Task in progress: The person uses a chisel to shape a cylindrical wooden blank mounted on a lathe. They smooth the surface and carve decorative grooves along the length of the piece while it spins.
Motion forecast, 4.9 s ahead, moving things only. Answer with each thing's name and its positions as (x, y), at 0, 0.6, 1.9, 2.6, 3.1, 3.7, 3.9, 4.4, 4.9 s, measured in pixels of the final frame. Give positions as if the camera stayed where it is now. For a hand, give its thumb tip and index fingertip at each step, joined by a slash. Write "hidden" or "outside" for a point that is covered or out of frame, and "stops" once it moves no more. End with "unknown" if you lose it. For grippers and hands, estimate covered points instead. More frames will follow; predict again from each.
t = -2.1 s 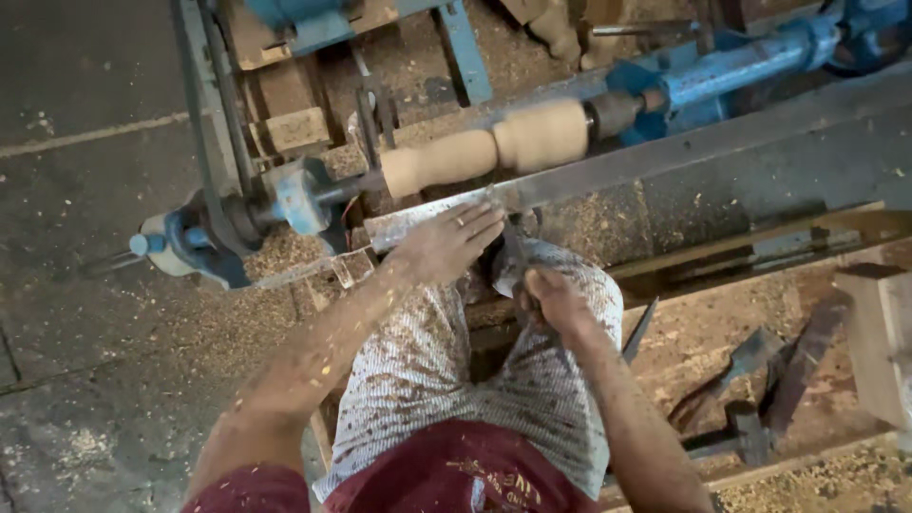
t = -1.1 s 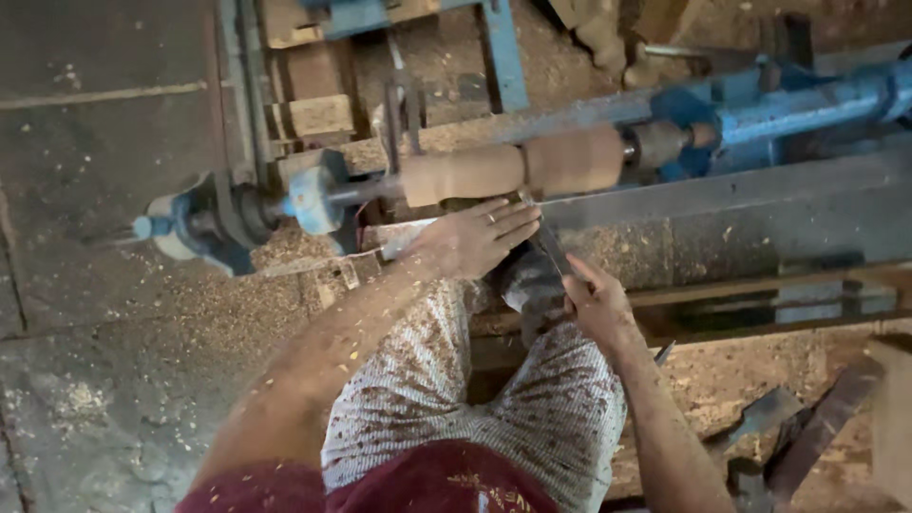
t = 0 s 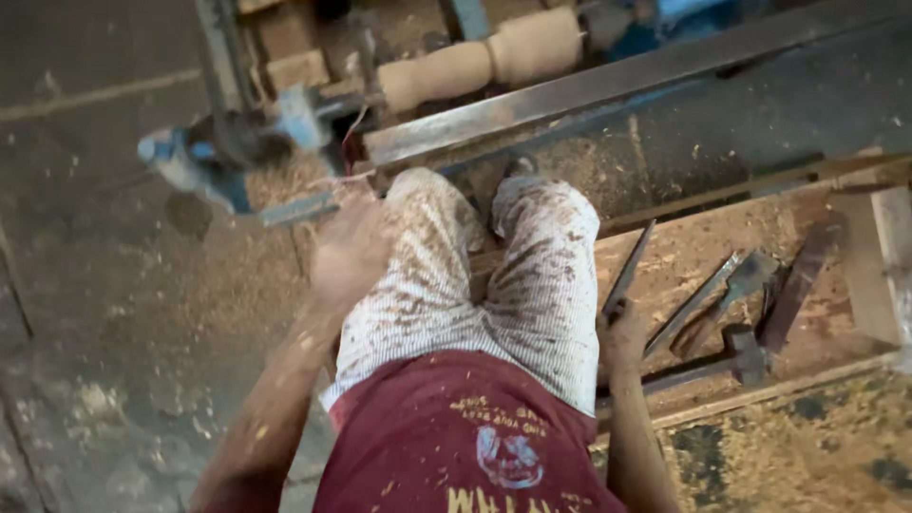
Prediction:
dark flat steel chisel: (626, 276) (620, 245) (495, 192) (501, 186) (510, 178) (501, 184) (503, 185) (508, 179) (506, 168)
left hand: (387, 238)/(384, 210) (599, 271)/(604, 255) (474, 169)/(501, 140) (474, 161)/(499, 135) (471, 165)/(492, 136) (483, 162)/(497, 128) (476, 161)/(501, 133) (473, 158)/(497, 131) (470, 160)/(485, 130)
right hand: (599, 309)/(619, 296) (614, 273)/(644, 265) (499, 225)/(499, 208) (509, 220)/(508, 191) (528, 209)/(524, 184) (507, 222)/(510, 192) (510, 221)/(514, 189) (524, 212)/(518, 182) (526, 199)/(516, 171)

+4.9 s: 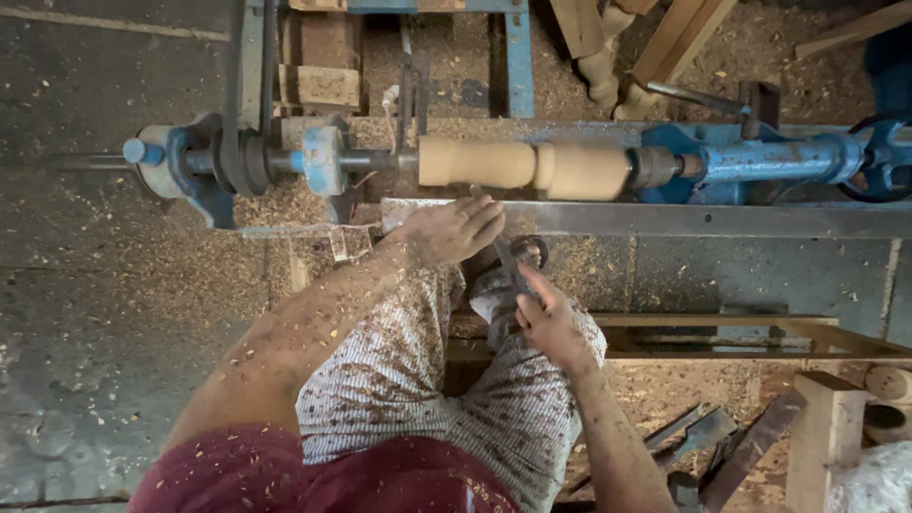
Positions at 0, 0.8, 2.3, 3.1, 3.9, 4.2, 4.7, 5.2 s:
dark flat steel chisel: (509, 262) (493, 269) (511, 262) (523, 257) (520, 239) (488, 270) stops
left hand: (474, 238)/(500, 216) (474, 237)/(510, 227) (488, 240)/(501, 215) (489, 220)/(497, 199) (492, 239)/(487, 201) (469, 235)/(501, 225) (469, 234)/(501, 222) (472, 237)/(492, 218)
right hand: (519, 301)/(516, 266) (483, 307)/(495, 279) (520, 300)/(520, 267) (538, 284)/(532, 252) (545, 267)/(531, 239) (484, 310)/(489, 280) (473, 316)/(490, 285) (490, 314)/(500, 277)

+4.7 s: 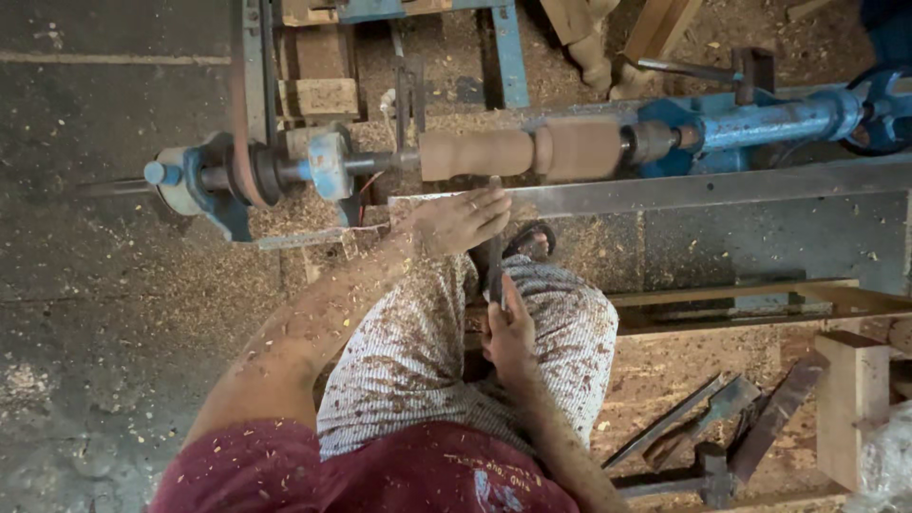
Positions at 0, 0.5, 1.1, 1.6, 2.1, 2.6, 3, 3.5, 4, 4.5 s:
dark flat steel chisel: (494, 261) (501, 258) (508, 255) (504, 261) (508, 262) (510, 258) (519, 253) (521, 251) (519, 243) (492, 257)
left hand: (477, 228)/(507, 212) (480, 231)/(498, 209) (485, 229)/(493, 205) (487, 229)/(521, 215) (493, 224)/(518, 210) (498, 226)/(505, 207) (503, 222)/(510, 201) (496, 226)/(500, 204) (488, 212)/(493, 189) (475, 224)/(497, 202)
right hand: (490, 308)/(504, 276) (507, 304)/(513, 266) (525, 299)/(523, 265) (496, 311)/(508, 279) (505, 310)/(516, 277) (517, 318)/(517, 284) (529, 312)/(531, 268) (539, 298)/(535, 261) (541, 278)/(532, 242) (501, 297)/(501, 262)

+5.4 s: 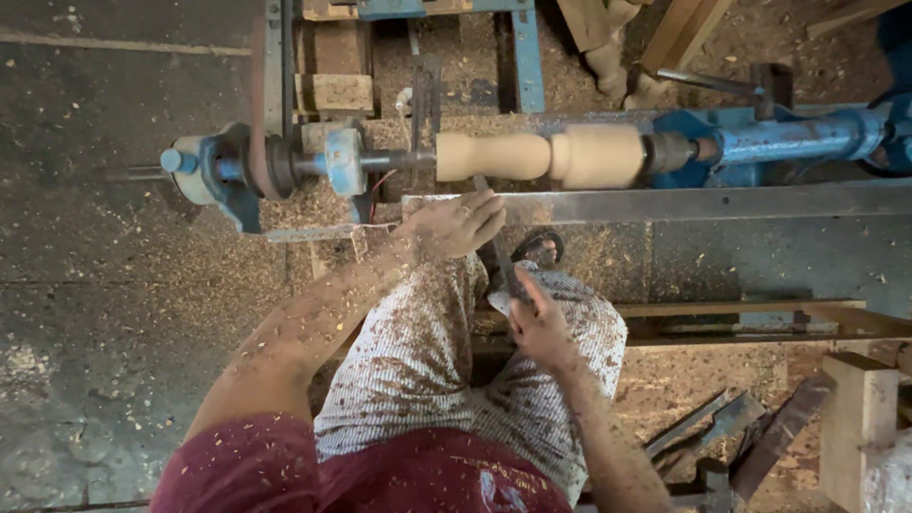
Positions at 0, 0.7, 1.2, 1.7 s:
dark flat steel chisel: (503, 256) (514, 247) (517, 240) (523, 239)
right hand: (511, 304)/(515, 269) (532, 293)/(528, 255) (541, 283)/(533, 249) (554, 271)/(543, 240)

